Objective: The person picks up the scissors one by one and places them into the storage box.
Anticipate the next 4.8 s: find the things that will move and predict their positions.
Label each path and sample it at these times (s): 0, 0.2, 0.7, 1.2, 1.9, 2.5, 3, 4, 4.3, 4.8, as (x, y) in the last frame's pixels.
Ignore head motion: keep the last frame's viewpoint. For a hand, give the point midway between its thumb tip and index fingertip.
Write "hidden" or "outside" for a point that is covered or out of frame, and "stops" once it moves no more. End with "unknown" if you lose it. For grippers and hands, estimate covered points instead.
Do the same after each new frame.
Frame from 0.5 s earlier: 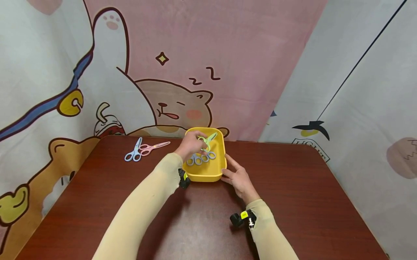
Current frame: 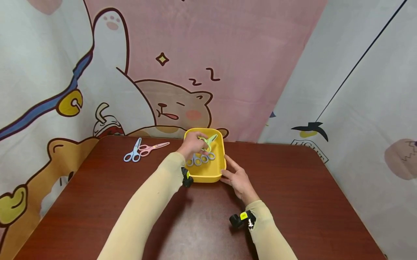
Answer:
green scissors: (208, 142) (209, 142) (210, 142) (211, 144) (211, 151) (214, 154) stops
left hand: (213, 142) (213, 143) (214, 143) (215, 144) (215, 149) (215, 151) (214, 152) (217, 150) stops

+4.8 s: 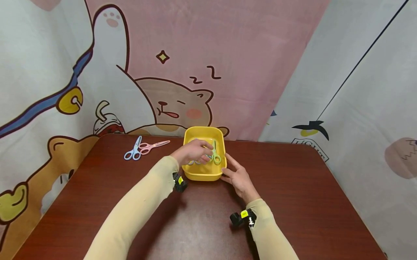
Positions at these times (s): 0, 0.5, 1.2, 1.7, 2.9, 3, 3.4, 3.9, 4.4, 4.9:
left hand: (218, 151) (215, 153) (208, 154) (199, 154) (176, 152) (174, 152) (166, 151) (157, 147) (149, 146) (143, 148)

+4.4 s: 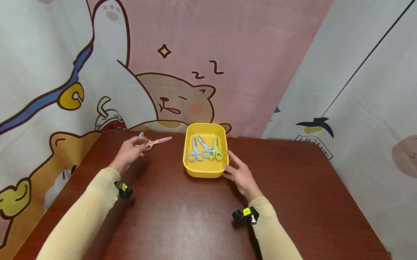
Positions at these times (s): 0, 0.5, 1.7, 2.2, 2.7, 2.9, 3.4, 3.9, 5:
light blue scissors: (141, 136) (141, 136) (138, 144) stops
left hand: (150, 142) (144, 144) (140, 146) (139, 147) stops

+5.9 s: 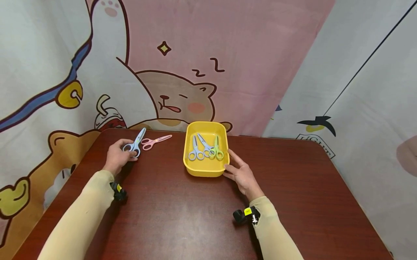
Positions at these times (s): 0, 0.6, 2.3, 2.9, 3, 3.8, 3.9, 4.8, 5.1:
light blue scissors: (136, 143) (139, 143) (149, 142) (152, 142) (154, 142) (160, 142) (162, 142) (170, 142) (173, 142)
left hand: (138, 148) (141, 148) (152, 147) (156, 147) (157, 147) (163, 147) (165, 147) (174, 146) (176, 145)

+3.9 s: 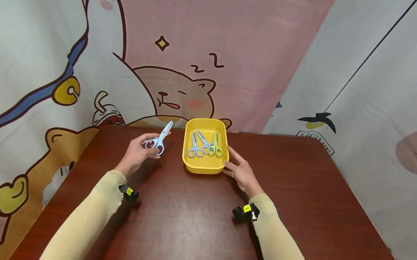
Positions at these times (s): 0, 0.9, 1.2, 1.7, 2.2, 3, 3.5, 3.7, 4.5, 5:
light blue scissors: (160, 139) (169, 139) (171, 139) (177, 138) (181, 137) (185, 136) (189, 134) (191, 134) (196, 134) (199, 132)
left hand: (163, 144) (172, 143) (175, 142) (180, 143) (185, 142) (188, 139) (192, 137) (195, 136) (200, 135) (203, 133)

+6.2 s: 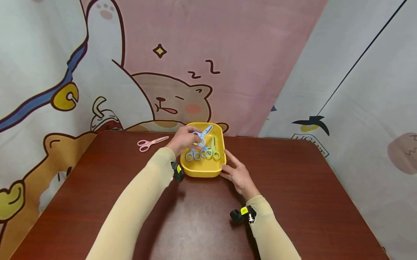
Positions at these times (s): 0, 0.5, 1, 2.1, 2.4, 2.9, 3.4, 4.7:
light blue scissors: (202, 136) (204, 137) (204, 138) (204, 142) (203, 144) stops

